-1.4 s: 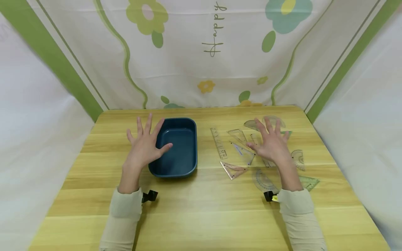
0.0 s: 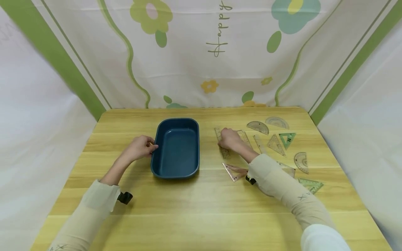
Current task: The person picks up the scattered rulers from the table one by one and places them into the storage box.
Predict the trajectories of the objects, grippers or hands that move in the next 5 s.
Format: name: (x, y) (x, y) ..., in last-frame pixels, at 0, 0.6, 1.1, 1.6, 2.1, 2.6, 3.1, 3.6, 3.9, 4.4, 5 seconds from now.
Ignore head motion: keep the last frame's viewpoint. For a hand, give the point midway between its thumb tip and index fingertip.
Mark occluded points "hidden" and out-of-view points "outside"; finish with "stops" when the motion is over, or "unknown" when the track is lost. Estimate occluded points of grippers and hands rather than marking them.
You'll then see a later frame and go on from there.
clear straight ruler with printed pattern: (222, 143) (223, 143) (221, 140) (217, 140) (209, 138) (203, 138) (199, 138) (193, 137) (189, 137) (185, 139) (184, 143)
right hand: (220, 144) (222, 145) (220, 141) (217, 139) (208, 139) (202, 139) (200, 137) (194, 137) (190, 137) (185, 140) (187, 142)

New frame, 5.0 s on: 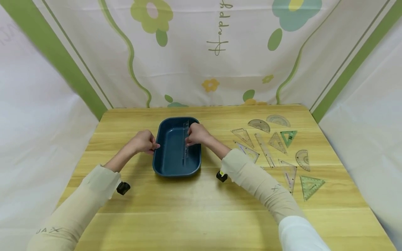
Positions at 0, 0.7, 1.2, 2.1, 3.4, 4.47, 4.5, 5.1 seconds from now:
pink transparent set square: (235, 170) (235, 170) (235, 170) (237, 169) (232, 164) (222, 158) (221, 158) (210, 155)
right hand: (188, 141) (193, 136) (215, 143) (237, 172) (236, 164) (224, 159) (223, 159) (211, 154)

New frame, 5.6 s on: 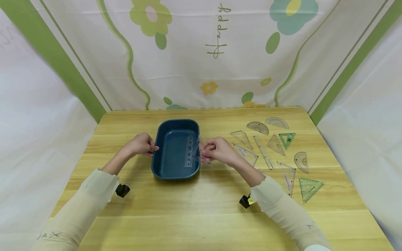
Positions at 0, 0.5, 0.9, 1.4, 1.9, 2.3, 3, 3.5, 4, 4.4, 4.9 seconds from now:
pink transparent set square: (200, 153) (189, 148) (181, 147) (179, 156) (179, 162) stops
right hand: (201, 153) (192, 150) (183, 149) (179, 154) (181, 153) (190, 146) (220, 150) (238, 155) (249, 156) stops

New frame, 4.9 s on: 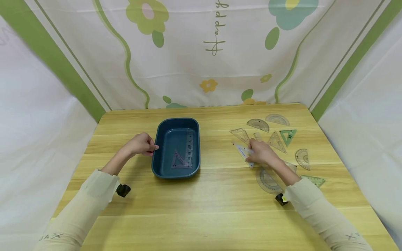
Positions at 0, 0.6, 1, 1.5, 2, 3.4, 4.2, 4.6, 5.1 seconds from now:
bluish transparent set square: (246, 153) (246, 149) (246, 147) (243, 147) (235, 146) (193, 142) (181, 145) (180, 150) (184, 154)
right hand: (249, 156) (249, 151) (248, 151) (244, 149) (236, 149) (197, 143) (182, 143) (180, 147) (188, 143)

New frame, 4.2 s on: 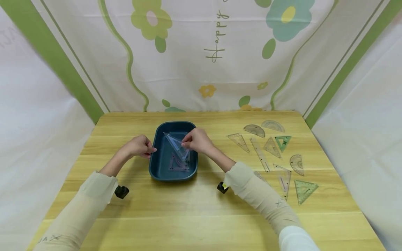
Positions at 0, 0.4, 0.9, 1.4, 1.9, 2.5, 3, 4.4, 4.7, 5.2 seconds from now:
bluish transparent set square: (180, 147) (179, 152) (183, 156) stops
clear narrow set square: (239, 141) (239, 141) (239, 141) (239, 141) (237, 140) (236, 138) (238, 139) (224, 140) (215, 141) (194, 141)
right hand: (181, 145) (179, 149) (187, 146) (208, 141) (228, 139) (235, 138) (237, 139) (226, 131) (216, 133) (196, 134)

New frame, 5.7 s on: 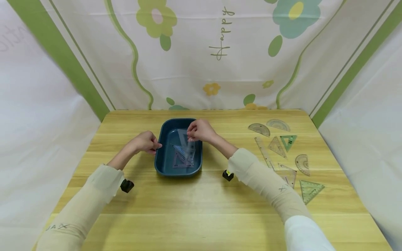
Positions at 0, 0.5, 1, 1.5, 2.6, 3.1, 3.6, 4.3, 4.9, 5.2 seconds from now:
clear narrow set square: (185, 139) (181, 142) (184, 148) stops
clear plain straight ruler: (264, 153) (264, 153) (264, 153) (264, 153) (264, 153) (264, 152) (266, 151) (262, 148) (260, 150) (254, 151)
right hand: (186, 134) (182, 136) (192, 131) (216, 131) (266, 149) (269, 156) (268, 156) (267, 149) (262, 147) (258, 147)

